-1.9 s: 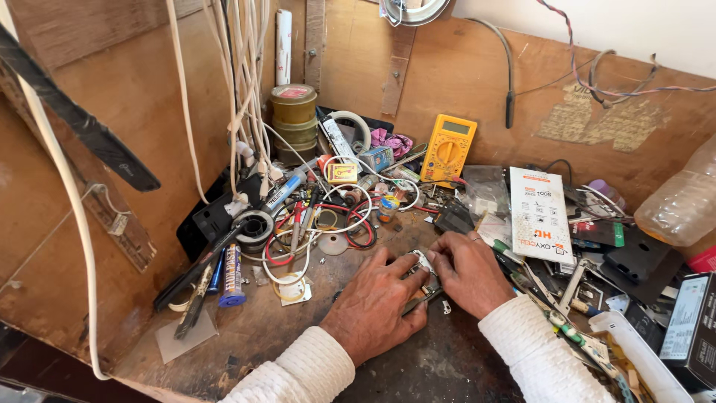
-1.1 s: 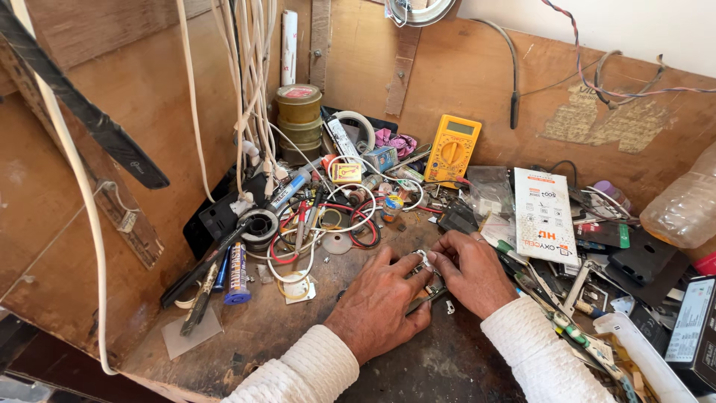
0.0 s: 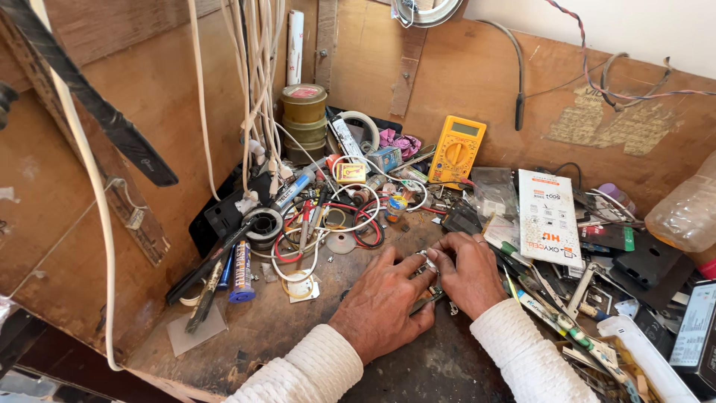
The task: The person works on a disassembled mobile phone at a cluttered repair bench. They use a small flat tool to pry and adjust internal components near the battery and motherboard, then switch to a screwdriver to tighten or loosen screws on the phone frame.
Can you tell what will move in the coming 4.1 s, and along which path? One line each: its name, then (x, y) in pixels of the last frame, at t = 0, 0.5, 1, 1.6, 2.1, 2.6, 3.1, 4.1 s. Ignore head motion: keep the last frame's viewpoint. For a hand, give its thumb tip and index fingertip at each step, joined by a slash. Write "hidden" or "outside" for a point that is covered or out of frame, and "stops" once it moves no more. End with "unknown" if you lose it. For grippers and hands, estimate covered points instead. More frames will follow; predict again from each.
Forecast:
yellow-green screwdriver with black cap: (511, 287) (511, 287) (511, 287) (511, 287) (511, 287) (511, 287) (511, 287) (537, 308)
right hand: (432, 254)/(439, 253) (435, 257)/(441, 256) (434, 258)/(439, 258) (434, 254)/(442, 255) (432, 254)/(438, 253) (439, 251)/(441, 251) (500, 249)/(508, 248) (521, 318)/(538, 315)

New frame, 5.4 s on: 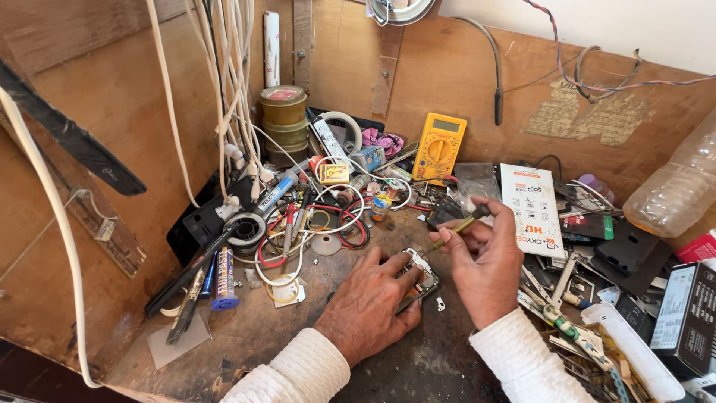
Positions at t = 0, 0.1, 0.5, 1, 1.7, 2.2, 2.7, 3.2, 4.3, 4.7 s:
yellow-green screwdriver with black cap: (455, 229) (454, 228) (443, 228) (438, 227) (435, 224) (442, 222) stops
right hand: (447, 231)/(471, 201) (444, 232)/(470, 194) (440, 233)/(459, 198) (430, 230)/(452, 211) (426, 230)/(437, 211) (423, 227)/(443, 209) (424, 233)/(435, 212) stops

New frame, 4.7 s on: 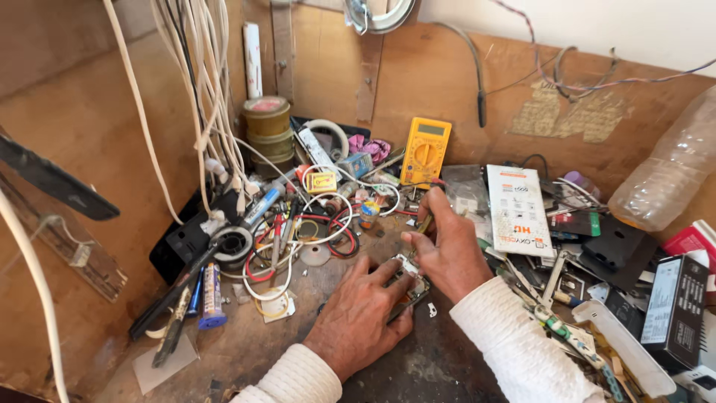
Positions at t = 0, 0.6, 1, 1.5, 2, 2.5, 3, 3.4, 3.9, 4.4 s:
yellow-green screwdriver with black cap: (423, 227) (481, 257) (455, 303) (459, 281) (449, 273) (452, 273) stops
small silver metal bracket: (432, 309) (432, 309) (429, 308) (432, 281) (422, 278) stops
right hand: (408, 235)/(427, 220) (461, 265)/(465, 258) (427, 309)/(451, 291) (436, 283)/(440, 287) (427, 278)/(434, 286) (430, 281)/(445, 287) (431, 282)/(447, 292) stops

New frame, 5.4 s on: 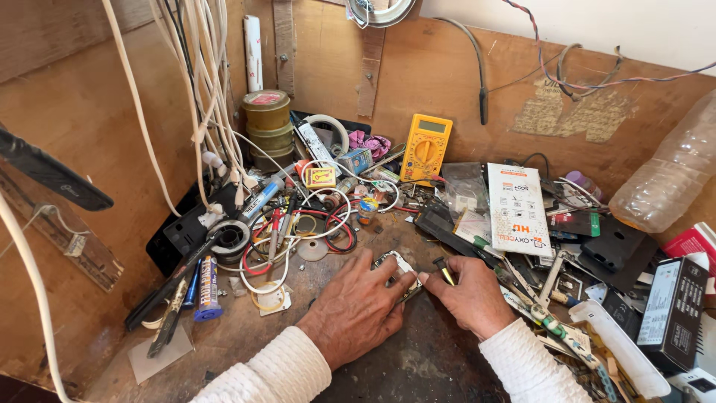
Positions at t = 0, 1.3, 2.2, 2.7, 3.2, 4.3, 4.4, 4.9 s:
disassembled mobile phone: (401, 281) (400, 278) (400, 284) (402, 282) (399, 288) (387, 297) (389, 298) (388, 291)
yellow-green screwdriver with black cap: (449, 278) (451, 278) (444, 292) (440, 301) (481, 292) (509, 312) (506, 309) (482, 286)
left hand: (399, 311)/(410, 275) (400, 310)/(412, 274) (400, 310)/(408, 251) (404, 307)/(405, 247) (405, 306)/(383, 244) (403, 304)/(365, 249) (402, 303)/(366, 244) (399, 292)/(369, 246)
right hand: (422, 276)/(437, 283) (424, 281)/(434, 289) (446, 327)/(431, 270) (444, 311)/(433, 262) (465, 281)/(462, 272) (478, 310)/(489, 310) (478, 307)/(489, 308) (464, 285)/(476, 274)

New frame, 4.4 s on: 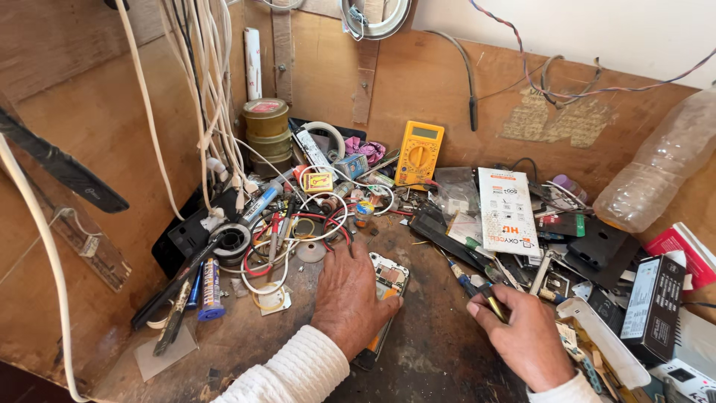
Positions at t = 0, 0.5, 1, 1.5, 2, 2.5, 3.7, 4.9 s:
disassembled mobile phone: (385, 298) (383, 293) (384, 289) (361, 307) stops
yellow-green screwdriver with black cap: (497, 308) (474, 285) (461, 281) (463, 275) (476, 283) (481, 280) (514, 263) (528, 265)
left hand: (397, 303)/(362, 246) (394, 292)/(365, 247) (397, 260)/(379, 245) (428, 274)/(426, 265) (440, 283)/(439, 275) (439, 288)/(439, 281) (448, 278)/(451, 281) (456, 281)/(437, 277)
right hand: (470, 306)/(481, 307) (457, 285)/(468, 274) (448, 288)/(458, 277) (446, 272)/(460, 266) (458, 283)/(469, 276) (465, 281)/(468, 282) (514, 255)/(516, 246) (508, 266)/(572, 221)

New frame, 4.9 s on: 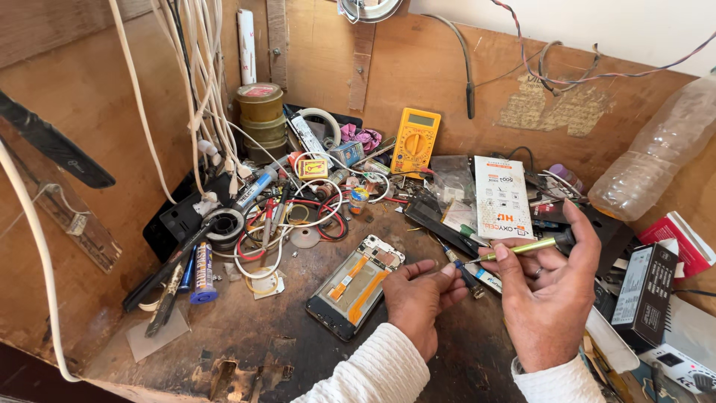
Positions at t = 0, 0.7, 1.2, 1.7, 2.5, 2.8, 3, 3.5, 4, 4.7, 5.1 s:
yellow-green screwdriver with black cap: (520, 249) (517, 253) (514, 255) (522, 257) (491, 247) (449, 273) (444, 271) (449, 268) (442, 267) (461, 259) (474, 258)
left hand: (450, 267)/(431, 263) (448, 263)/(432, 262) (447, 264)/(430, 263) (409, 237)/(436, 249) (386, 217)/(410, 228) (373, 220)/(397, 228) (372, 220)/(397, 229) (370, 225)/(394, 232) (380, 228)/(401, 236) (435, 259)/(434, 253) (440, 258)/(431, 253)
right hand: (501, 249)/(564, 205) (502, 252)/(560, 209) (495, 256)/(550, 212) (503, 255)/(557, 217) (476, 258)/(491, 231) (436, 284)/(448, 275) (431, 280)/(445, 273) (434, 275)/(447, 269) (429, 274)/(443, 272) (446, 257)/(454, 260) (454, 259)/(459, 257)

